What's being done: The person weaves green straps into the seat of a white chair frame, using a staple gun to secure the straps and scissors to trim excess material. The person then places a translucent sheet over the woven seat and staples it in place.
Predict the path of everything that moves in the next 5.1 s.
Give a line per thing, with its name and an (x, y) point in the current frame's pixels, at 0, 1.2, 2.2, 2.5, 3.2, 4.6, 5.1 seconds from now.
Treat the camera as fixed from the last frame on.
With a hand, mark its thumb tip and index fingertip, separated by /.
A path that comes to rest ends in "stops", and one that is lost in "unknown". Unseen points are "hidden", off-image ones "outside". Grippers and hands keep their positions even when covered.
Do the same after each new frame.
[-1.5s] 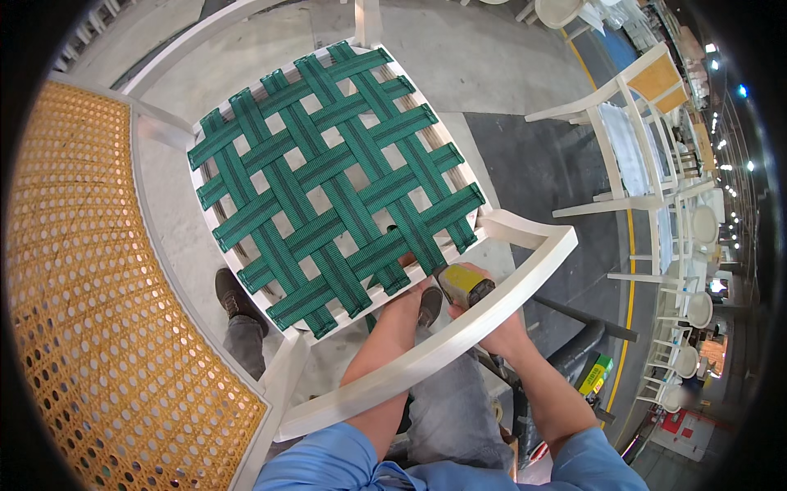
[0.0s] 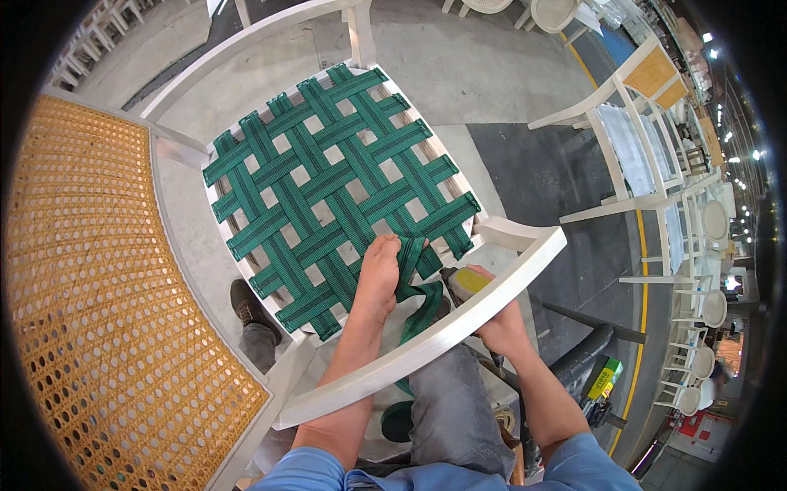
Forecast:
yellow pneumatic staple gun: (471, 291) (496, 337) (590, 409) (583, 407) stops
red-handled scissors: hidden hidden (557, 449) (560, 440) (519, 466) (443, 389) (437, 390)
long green webbing strap: (416, 282) (412, 293) (395, 370) (397, 370) (403, 395) (402, 404) (388, 405)
left hand: (394, 238)/(405, 239) (405, 240)/(412, 242) (418, 337)/(386, 297) (411, 339)/(385, 309) (391, 356)/(392, 358) (371, 359)/(378, 356) (360, 374)/(364, 364)
right hand: (464, 316)/(469, 271) (473, 343)/(485, 306) (581, 389)/(574, 392) (552, 439)/(568, 426) (502, 466)/(515, 439) (427, 380)/(422, 350) (429, 393)/(422, 368)

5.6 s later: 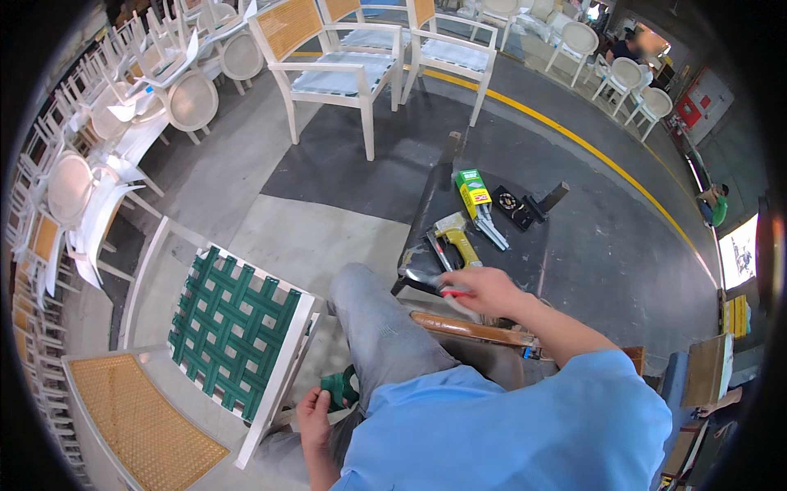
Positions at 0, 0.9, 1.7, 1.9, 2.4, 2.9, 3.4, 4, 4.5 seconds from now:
white armchair with cane back: (207, 362) (200, 367) (195, 368) (199, 366) (199, 385) stops
red-handled scissors: (445, 291) hidden hidden hidden (475, 283) (475, 283) (475, 283) hidden hidden
long green webbing strap: (337, 390) (280, 384) (280, 421) (275, 425) (275, 447) (225, 406) (242, 348) (265, 358) (269, 349)
left hand: (325, 392)/(333, 393) (287, 440)/(268, 409) (261, 422)/(264, 411) (249, 426)/(253, 416) (257, 461)/(255, 443) (166, 438)/(157, 429) (182, 354)/(181, 354) (238, 360)/(237, 363) (224, 363)/(232, 371)
right hand: (454, 299)/(444, 279) (271, 365)/(279, 371) (291, 319)/(292, 311) (297, 336)/(297, 327) (298, 437)/(288, 433) (326, 366)/(329, 366) (304, 331)/(309, 329) (242, 368)/(243, 367) (227, 357)/(230, 368)

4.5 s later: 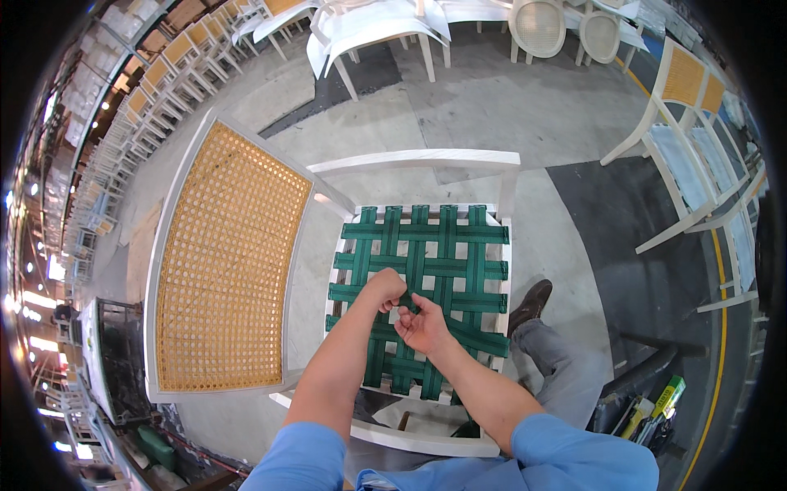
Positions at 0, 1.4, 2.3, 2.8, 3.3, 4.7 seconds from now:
long green webbing strap: (455, 329) (454, 341) (437, 337) (411, 359) (414, 367) (417, 286)
left hand: (399, 287)/(397, 298) (347, 243)/(364, 244) (372, 267)/(387, 271) (365, 307)/(366, 295) (368, 313)/(369, 312) (357, 246)/(350, 235)
right hand: (414, 294)/(405, 303) (506, 385)/(518, 347) (434, 352)/(428, 319) (380, 295)/(384, 283) (381, 313)/(372, 306) (362, 230)/(364, 229)

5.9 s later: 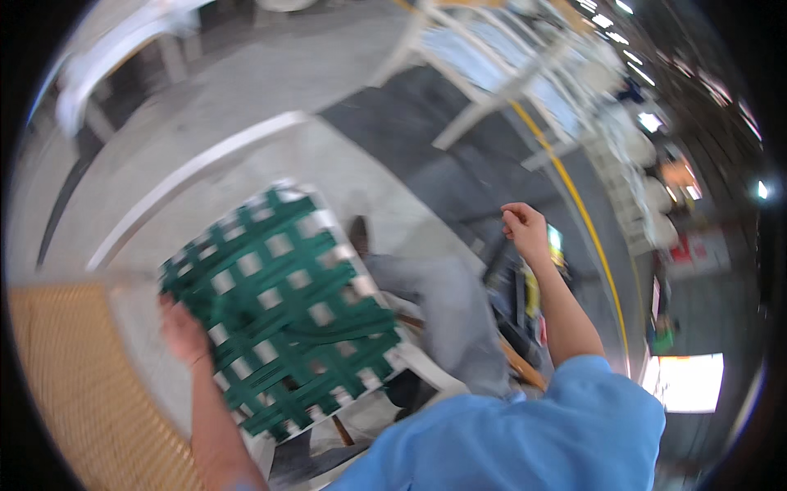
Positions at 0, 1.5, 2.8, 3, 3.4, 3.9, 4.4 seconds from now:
yellow pneumatic staple gun: (531, 292) (199, 255) (216, 239) (217, 238) (222, 237) (232, 219) (502, 210)
long green webbing strap: (289, 331) (283, 299) (293, 309) (294, 310) (293, 313) (293, 306) (318, 319)
left hand: (179, 305)/(169, 294) (195, 297)/(175, 287) (194, 301)/(185, 293) (196, 301)/(186, 293) (195, 304)/(187, 296) (194, 302)/(188, 294) (193, 298)/(183, 289)
right hand: (508, 213)/(504, 210) (163, 288)/(173, 279) (163, 290)/(173, 284) (163, 294)/(174, 289) (164, 297)/(174, 291) (168, 282)/(180, 276) (474, 246)/(472, 233)

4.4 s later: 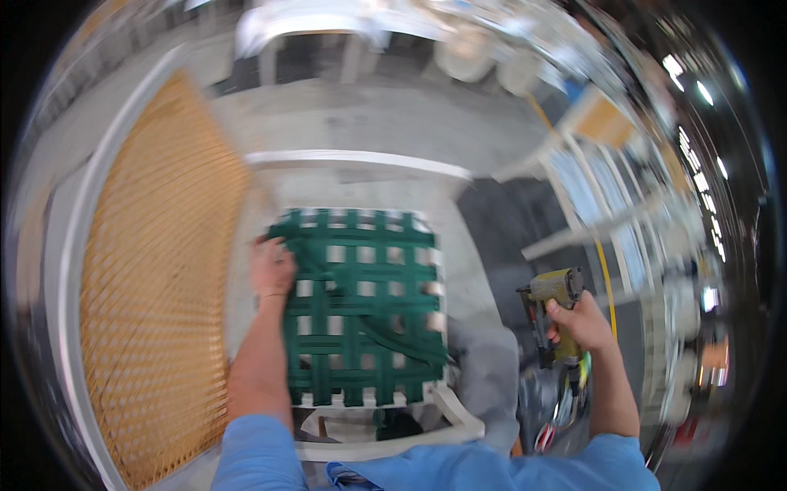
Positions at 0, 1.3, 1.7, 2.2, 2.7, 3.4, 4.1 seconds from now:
white armchair with cane back: (301, 301) (281, 293) (277, 272) (268, 257) (272, 263) stops
yellow pneumatic staple gun: (553, 313) (518, 371) stops
long green webbing strap: (375, 329) (390, 341) (390, 341) (360, 290) (386, 347) (363, 325) (360, 327)
left hand: (285, 250)/(281, 237) (431, 439)/(421, 425) (391, 419)/(381, 401) (361, 370)/(355, 348) (400, 362)/(415, 360) (416, 367)/(418, 383) (383, 355)/(375, 363)
right hand: (545, 304)/(544, 299) (447, 410)/(432, 404) (407, 385)/(387, 374) (369, 307)/(377, 311) (428, 391)/(426, 403) (351, 306)/(345, 318) (375, 340)/(373, 351)

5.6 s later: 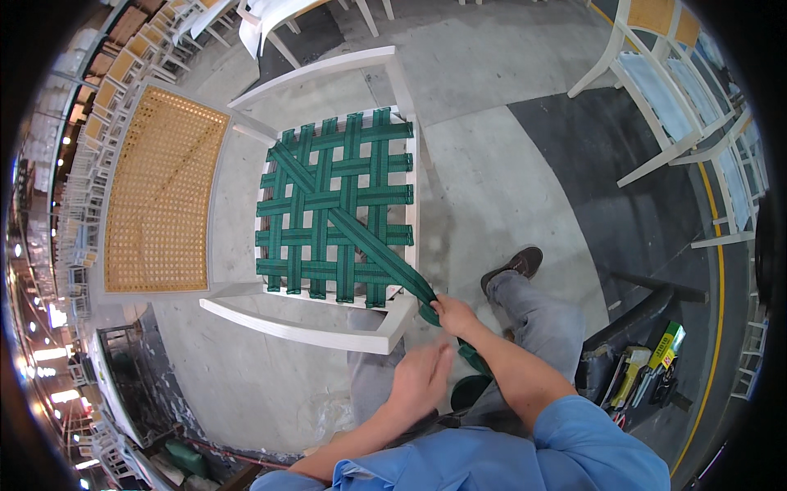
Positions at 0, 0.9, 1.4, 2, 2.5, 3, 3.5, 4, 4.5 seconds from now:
yellow pneumatic staple gun: (628, 373) (628, 373) (629, 367) (488, 279) (426, 272) (425, 275) (423, 281) (420, 287) (419, 290)
long green webbing strap: (393, 268) (402, 286) (394, 274) (393, 252) (392, 242) (396, 242) (402, 235) stops
left hand: (454, 359)/(445, 345) (419, 294)/(436, 303) (418, 293)/(437, 297) (433, 294)/(449, 298) (438, 299)/(444, 297) (437, 297)/(442, 293) (451, 294)/(450, 285) stops
right hand: (432, 303)/(437, 306) (452, 322)/(455, 306) (618, 374)/(627, 366) (481, 297)/(486, 275) (424, 290)/(428, 269) (425, 292)/(426, 264) (425, 301)/(425, 270) (425, 307)/(420, 272) (426, 307)/(424, 279)

